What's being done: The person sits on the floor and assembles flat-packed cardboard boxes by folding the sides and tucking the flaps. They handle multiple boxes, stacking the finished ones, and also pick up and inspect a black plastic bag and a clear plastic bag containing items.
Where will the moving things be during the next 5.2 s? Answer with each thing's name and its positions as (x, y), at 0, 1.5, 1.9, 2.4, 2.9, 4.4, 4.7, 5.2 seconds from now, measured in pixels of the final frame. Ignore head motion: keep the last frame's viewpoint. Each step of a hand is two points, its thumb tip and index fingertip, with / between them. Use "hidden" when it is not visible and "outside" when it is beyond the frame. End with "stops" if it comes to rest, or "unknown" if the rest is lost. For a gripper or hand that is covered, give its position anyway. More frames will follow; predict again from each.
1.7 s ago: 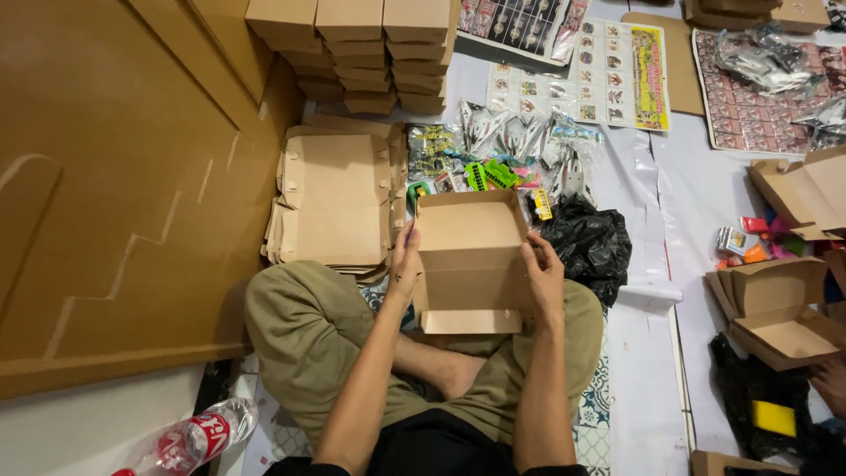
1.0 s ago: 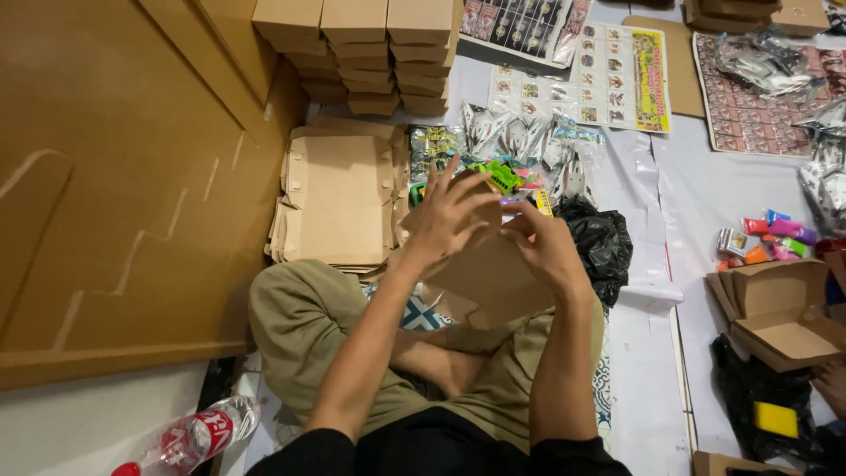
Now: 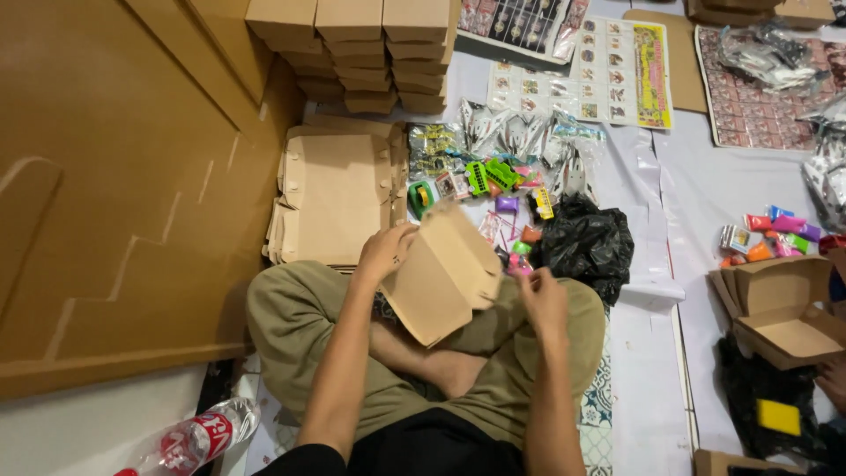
brown cardboard clamshell box: (443, 274) (474, 284) (471, 282) (479, 294) (479, 296) (459, 283) (457, 281) (454, 276)
left hand: (411, 235)/(417, 230) (417, 237)/(419, 224) (453, 218)/(448, 224) (500, 233)/(497, 228) (511, 240)/(507, 238) (504, 243)/(500, 243) stops
right hand: (517, 273)/(528, 285) (537, 249)/(536, 237) (520, 246)/(519, 233) (526, 253)/(530, 235) (524, 244)/(520, 238) (511, 248)/(516, 244) stops

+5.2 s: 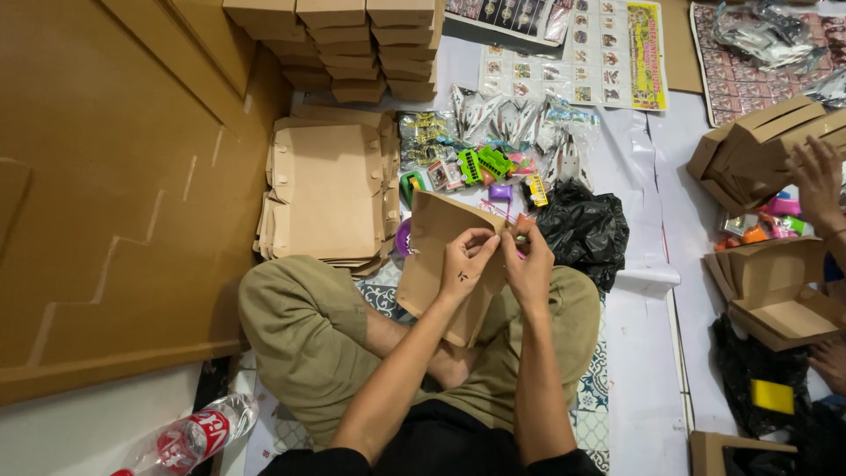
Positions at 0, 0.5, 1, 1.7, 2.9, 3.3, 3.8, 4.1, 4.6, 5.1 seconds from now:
brown cardboard clamshell box: (449, 267) (446, 260) (441, 256) (443, 259) (442, 257) (441, 262) (443, 257) (448, 256) (495, 271) (499, 278)
left hand: (498, 239)/(494, 235) (496, 240)/(494, 236) (496, 239)/(494, 237) (490, 237)/(495, 234) (481, 236)/(482, 232) (483, 234)/(485, 230) (492, 229)/(488, 232) (480, 224)/(486, 224) (439, 207)/(445, 188) (446, 218)/(445, 212)
right hand: (506, 236)/(512, 236) (505, 236)/(509, 233) (501, 235)/(505, 233) (498, 243)/(503, 241) (496, 240)/(499, 238) (497, 237)/(496, 234) (488, 243)/(505, 213) (489, 251)/(521, 207) (552, 231)/(557, 206) (474, 228)/(479, 222)

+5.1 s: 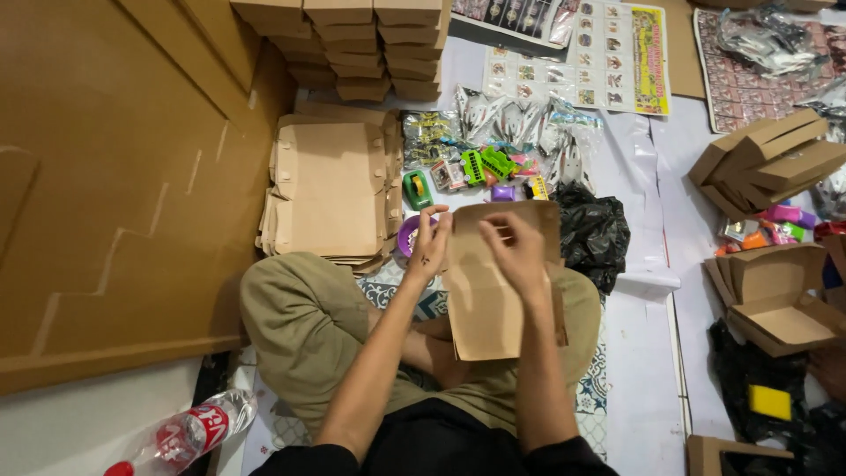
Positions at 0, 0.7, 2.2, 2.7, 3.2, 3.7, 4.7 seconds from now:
brown cardboard clamshell box: (502, 278) (508, 281) (509, 281) (509, 280) (509, 280) (511, 285) (463, 267)
left hand: (452, 216)/(450, 211) (459, 222)/(460, 224) (452, 224)/(458, 227) (455, 224)/(460, 225) (458, 226)/(461, 224) (455, 227)/(461, 213) (405, 204)/(402, 205)
right hand: (479, 226)/(484, 221) (471, 230)/(469, 227) (469, 231)/(472, 224) (470, 230)/(474, 223) (470, 230)/(472, 224) (462, 230)/(463, 222) (516, 231)/(530, 212)

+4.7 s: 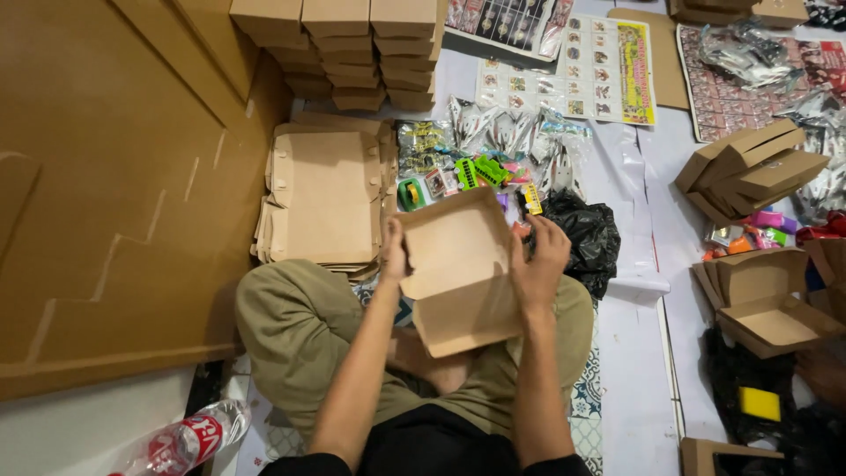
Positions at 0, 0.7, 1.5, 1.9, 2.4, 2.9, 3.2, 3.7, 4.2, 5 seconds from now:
brown cardboard clamshell box: (460, 271) (452, 256) (448, 245) (444, 249) (471, 241) (463, 247) (463, 250) (464, 249) (465, 249) (453, 250)
left hand: (402, 210)/(398, 211) (376, 208)/(384, 207) (500, 276)/(502, 255) (504, 282)/(495, 259) (492, 247)/(485, 248) (491, 239)/(487, 242) (489, 240)/(486, 240) (488, 239)/(484, 239) (484, 239)/(485, 241) (488, 249)/(485, 239)
right hand: (511, 235)/(525, 216) (511, 239)/(506, 228) (508, 247)/(509, 232) (512, 240)/(503, 248) (517, 237)/(512, 240) (496, 248)/(500, 247) (496, 249)/(501, 249) (493, 246)/(496, 247) stops

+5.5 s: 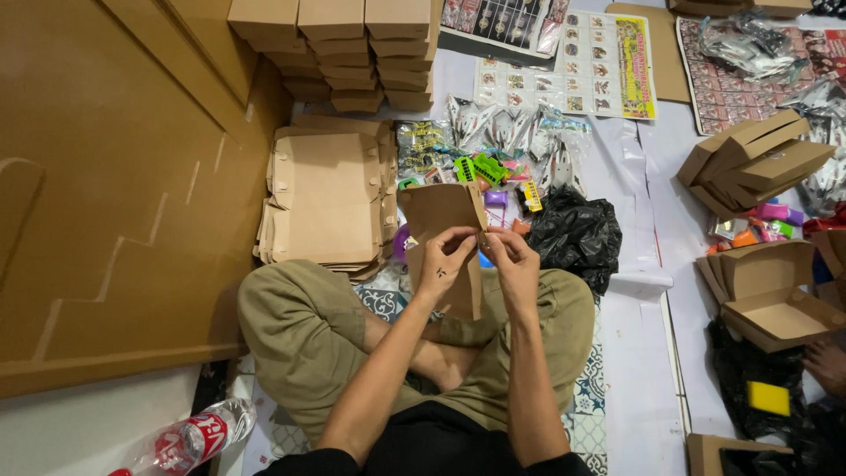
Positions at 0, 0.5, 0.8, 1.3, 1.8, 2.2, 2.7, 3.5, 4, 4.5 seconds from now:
brown cardboard clamshell box: (446, 245) (445, 245) (453, 243) (458, 246) (471, 255) (467, 252) (438, 247) (434, 244) stops
left hand: (476, 238)/(476, 231) (475, 239)/(478, 232) (475, 236)/(478, 241) (486, 240)/(486, 235) (424, 236)/(418, 222) (418, 229)/(411, 221) (435, 221)/(451, 212) (472, 229)/(454, 232) (464, 226)/(454, 223) (478, 245)/(471, 240)
right hand: (490, 236)/(485, 236) (484, 240)/(486, 239) (481, 242)/(494, 233) (484, 250)/(500, 221) (521, 245)/(527, 231) (519, 252)/(528, 232) (497, 245)/(514, 211) (479, 252)/(488, 248) (477, 255)/(486, 253) (492, 245)/(491, 242)

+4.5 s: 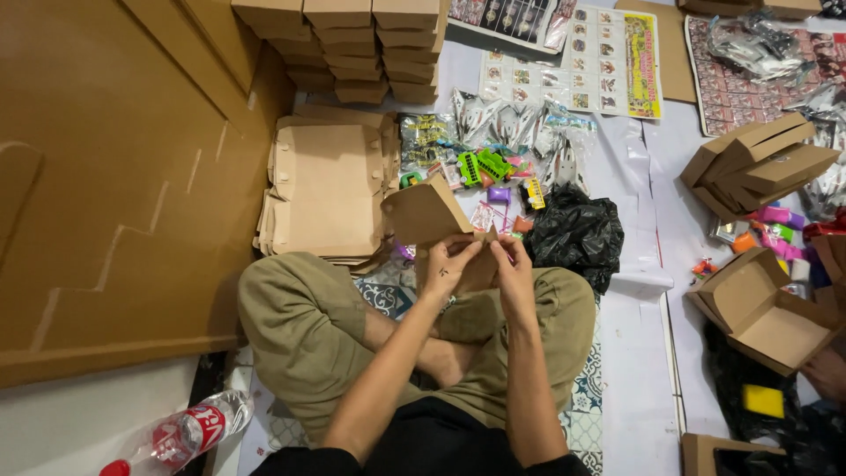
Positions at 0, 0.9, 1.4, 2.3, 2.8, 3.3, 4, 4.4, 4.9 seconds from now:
brown cardboard clamshell box: (440, 237) (434, 231) (437, 227) (435, 230) (424, 235) (423, 234) (422, 231) (422, 231) (417, 237)
left hand: (481, 243)/(474, 238) (484, 243)/(476, 240) (482, 239)/(478, 236) (480, 238)/(477, 240) (475, 237)/(472, 236) (474, 242)/(470, 239) (471, 244)/(471, 237) (471, 242)/(464, 237) (464, 241)/(464, 241)
right hand: (495, 244)/(494, 241) (492, 244)/(492, 237) (491, 244)/(491, 237) (491, 244)/(490, 236) (480, 249)/(484, 240) (480, 248)/(483, 237) (477, 250)/(478, 246) (468, 250)/(470, 242) (471, 253)/(471, 247)

